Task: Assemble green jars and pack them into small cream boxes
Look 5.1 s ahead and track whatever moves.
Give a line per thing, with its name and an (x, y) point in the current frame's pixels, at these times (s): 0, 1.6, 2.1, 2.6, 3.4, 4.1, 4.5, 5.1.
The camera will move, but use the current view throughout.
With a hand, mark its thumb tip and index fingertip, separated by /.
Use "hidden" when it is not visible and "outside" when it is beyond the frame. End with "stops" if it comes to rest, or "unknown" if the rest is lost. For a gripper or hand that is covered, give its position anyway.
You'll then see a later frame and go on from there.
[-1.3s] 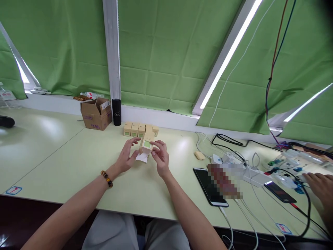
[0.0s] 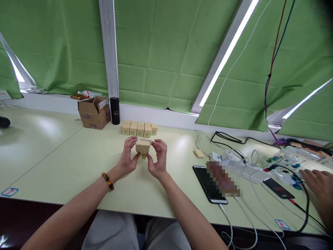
small cream box: (143, 147) (144, 143) (145, 146) (141, 148) (141, 149) (141, 147) (134, 146) (134, 149)
left hand: (140, 153)/(138, 140) (141, 150)/(140, 139) (141, 158)/(143, 140) (140, 148)/(139, 142) (141, 147)/(138, 144) (133, 142)/(136, 137) (138, 151)/(132, 139) (132, 153)/(130, 138)
right hand: (148, 154)/(154, 144) (146, 152)/(146, 143) (148, 149)/(149, 141) (146, 151)/(145, 142) (145, 150)/(144, 143) (147, 149)/(144, 145) (148, 152)/(148, 147) (145, 157)/(147, 146)

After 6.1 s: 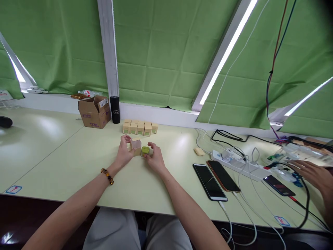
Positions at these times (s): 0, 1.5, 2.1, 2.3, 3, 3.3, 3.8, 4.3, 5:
small cream box: (135, 148) (141, 154) stops
left hand: (135, 148)/(130, 138) (139, 152)/(142, 140) (138, 154)/(142, 140) (139, 154)/(142, 140) (142, 151)/(138, 143) (141, 151)/(141, 145) (139, 151)/(141, 149) (137, 154)/(141, 152) (132, 151)/(138, 145)
right hand: (146, 155)/(148, 144) (146, 155)/(144, 146) (144, 151)/(141, 151) (143, 152)/(141, 152) (148, 150)/(150, 144) (146, 151)/(148, 144) (148, 151)/(146, 151) (147, 153)/(145, 154) (147, 159)/(147, 152)

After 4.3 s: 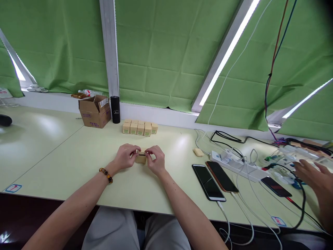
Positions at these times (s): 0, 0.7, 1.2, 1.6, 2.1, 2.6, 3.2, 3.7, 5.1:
small cream box: (142, 157) (142, 156) (146, 152) (146, 152) (157, 140) (156, 133) stops
left hand: (137, 154)/(141, 152) (132, 151)/(138, 145) (132, 151)/(135, 153) (132, 152)/(135, 153) (133, 153)/(136, 154) (135, 154)/(136, 155) (135, 152)/(136, 154) stops
right hand: (147, 153)/(145, 154) (147, 159)/(147, 152) (157, 153)/(158, 151) (143, 158)/(151, 147) (156, 143)/(161, 136) (158, 137)/(161, 131) (171, 160)/(175, 151) (200, 182)/(214, 176) (209, 194)/(210, 188)

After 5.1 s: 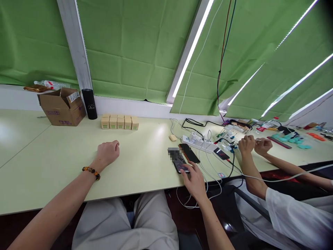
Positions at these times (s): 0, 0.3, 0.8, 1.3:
right hand: (182, 169)/(182, 165) (186, 161)/(182, 155) (186, 163)/(180, 159) (183, 163)/(177, 160)

